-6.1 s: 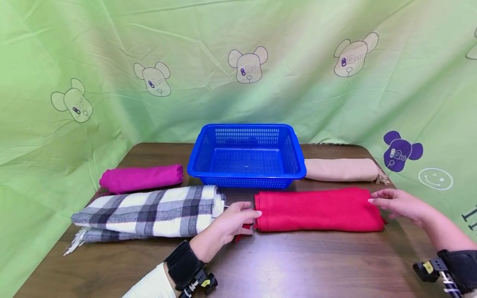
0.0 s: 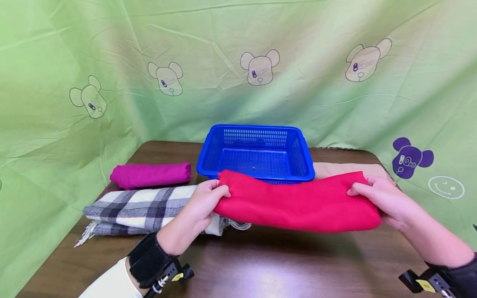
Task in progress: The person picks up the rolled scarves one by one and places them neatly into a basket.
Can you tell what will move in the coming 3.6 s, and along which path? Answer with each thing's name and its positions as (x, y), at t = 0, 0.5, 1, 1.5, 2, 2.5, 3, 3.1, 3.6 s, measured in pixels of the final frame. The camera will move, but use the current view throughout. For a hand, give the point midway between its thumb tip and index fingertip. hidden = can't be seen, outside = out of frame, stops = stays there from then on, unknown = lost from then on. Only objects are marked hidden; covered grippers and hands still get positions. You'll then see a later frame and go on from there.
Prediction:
rolled red scarf: (298, 206) (285, 201) (278, 191) (274, 180) (267, 168) (263, 158) (262, 149) (262, 147) hidden
left hand: (230, 193) (219, 186) (212, 177) (211, 166) (209, 154) (211, 146) (212, 137) (212, 136) unknown
right hand: (352, 191) (339, 183) (332, 172) (326, 161) (317, 150) (311, 142) (306, 130) (305, 129) unknown

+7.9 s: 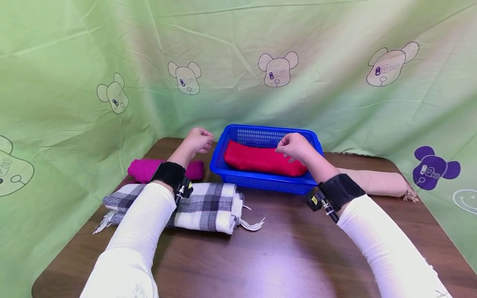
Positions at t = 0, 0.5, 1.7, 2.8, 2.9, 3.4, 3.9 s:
left hand: (212, 137) (202, 148) (163, 166) unknown
right hand: (280, 150) (269, 160) (254, 190) (253, 204) (253, 205) (258, 205) (252, 207)

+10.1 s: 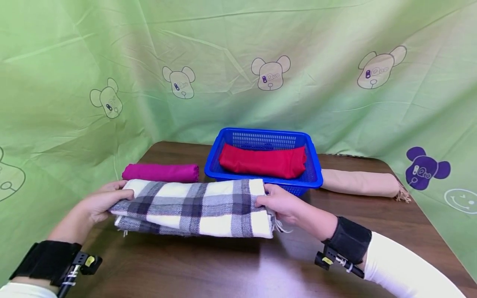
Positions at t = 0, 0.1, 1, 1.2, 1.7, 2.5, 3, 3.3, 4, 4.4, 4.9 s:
grey and white plaid scarf: (193, 208) (195, 209) (215, 210) (220, 210) (230, 212) (248, 212) (258, 215) (262, 215) (266, 200) (266, 199) (264, 187)
left hand: (131, 195) (134, 195) (152, 196) (157, 196) (166, 198) (185, 198) (193, 199) (195, 198) (197, 183) (196, 183) (195, 170)
right hand: (255, 203) (258, 204) (277, 205) (281, 204) (291, 205) (309, 205) (321, 209) (328, 211) (332, 193) (333, 192) (329, 181)

